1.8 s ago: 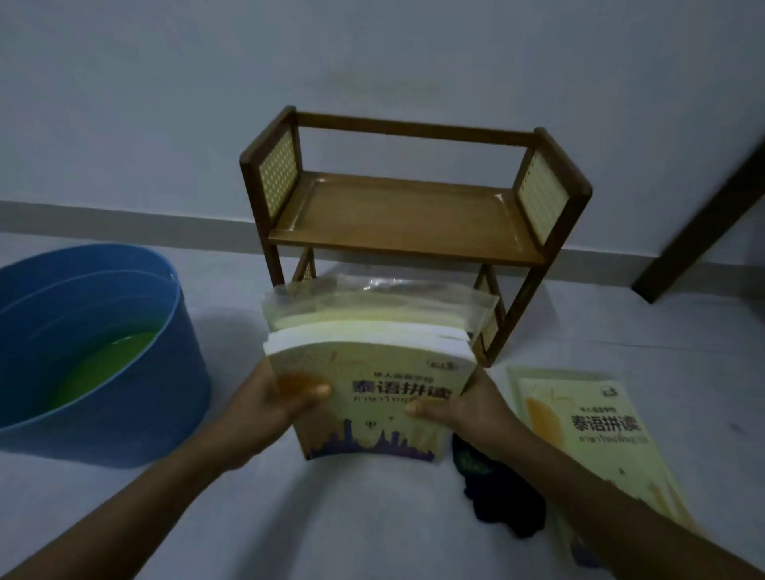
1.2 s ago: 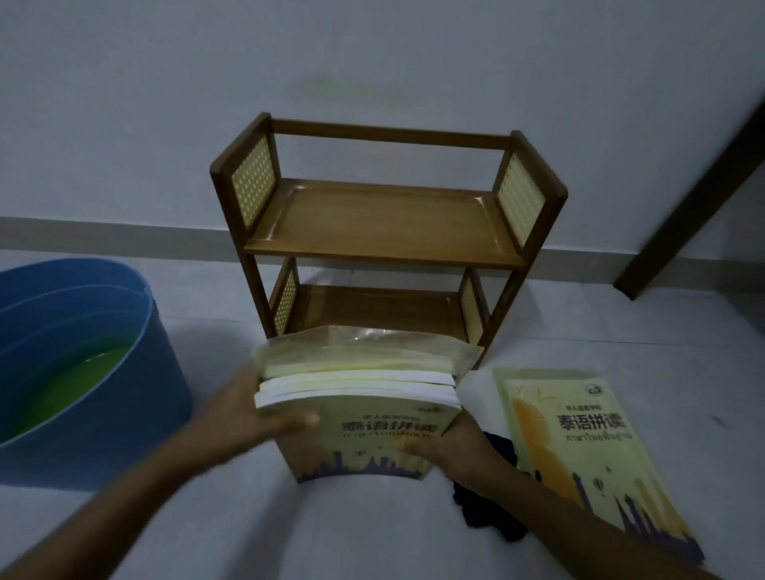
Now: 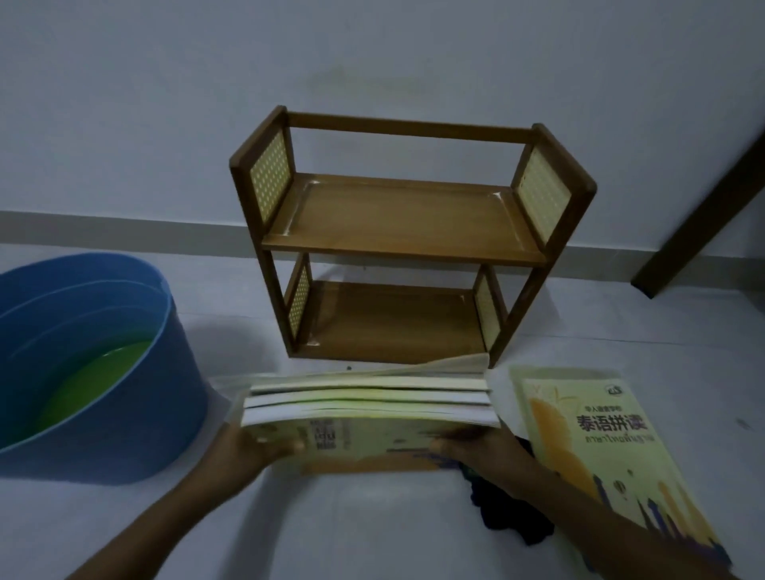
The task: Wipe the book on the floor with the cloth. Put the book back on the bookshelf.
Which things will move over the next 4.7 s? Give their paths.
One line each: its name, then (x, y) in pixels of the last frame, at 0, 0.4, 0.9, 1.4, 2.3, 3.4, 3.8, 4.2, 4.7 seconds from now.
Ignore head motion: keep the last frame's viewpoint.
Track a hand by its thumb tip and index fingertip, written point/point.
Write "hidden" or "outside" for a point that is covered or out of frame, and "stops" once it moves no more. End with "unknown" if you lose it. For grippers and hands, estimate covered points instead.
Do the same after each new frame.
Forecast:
stack of yellow books: (368, 425) (365, 432) (390, 381) (404, 185) (407, 199) stops
yellow book in plastic sleeve: (617, 466) (617, 466) (617, 466) (617, 466) (617, 466) (635, 469) (623, 480) (689, 395) (464, 384)
left hand: (307, 446)/(303, 409) (299, 461)/(294, 433) (317, 396)/(301, 360) (347, 154)/(336, 170) (332, 230)/(332, 200) (605, 421)/(548, 390) (581, 419)/(542, 412) (626, 342)/(626, 328) (412, 361)/(396, 333)
right hand: (440, 449)/(438, 419) (437, 458)/(435, 444) (458, 399)/(468, 355) (503, 173)/(502, 159) (476, 235)/(488, 205) (657, 430)/(684, 420) (631, 444)/(646, 452) (708, 384)/(709, 363) (495, 385)/(505, 348)

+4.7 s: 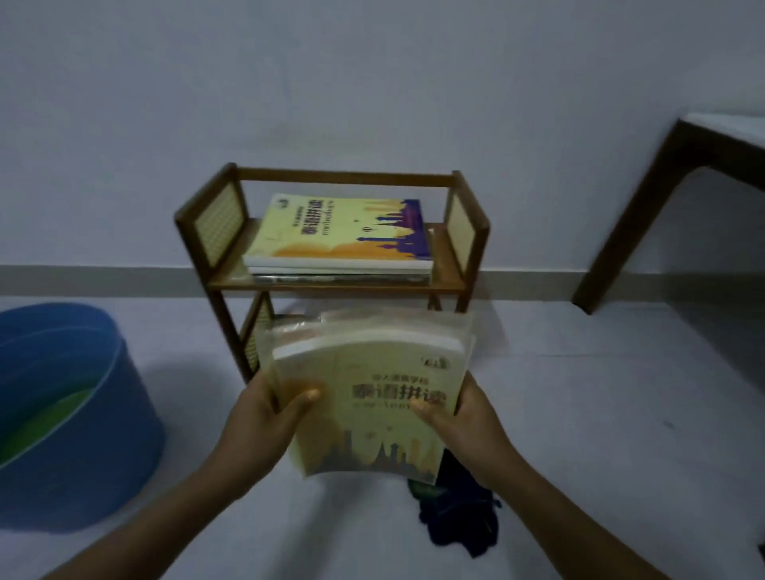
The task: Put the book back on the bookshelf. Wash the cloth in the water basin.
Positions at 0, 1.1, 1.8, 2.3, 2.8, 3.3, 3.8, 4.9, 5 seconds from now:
yellow book in plastic sleeve: (368, 401) (300, 396) (309, 447) (328, 427) (345, 350) (345, 342) stops
dark navy cloth: (458, 508) (458, 508) (458, 508) (458, 508) (458, 508) (458, 508) (458, 508) (77, 430) (39, 465)
left hand: (326, 383)/(317, 360) (240, 395)/(255, 372) (234, 460)/(239, 436) (279, 416)/(271, 419) (295, 345)/(291, 341) (298, 389)/(278, 328) (305, 396)/(289, 363) (5, 381)/(14, 382) outside
right hand: (414, 401)/(421, 368) (378, 467)/(390, 419) (382, 459)/(383, 437) (397, 420)/(403, 406) (406, 359)/(401, 345) (394, 384)/(402, 347) (428, 457)/(438, 429) (82, 357)/(100, 352) (34, 379)/(57, 372)

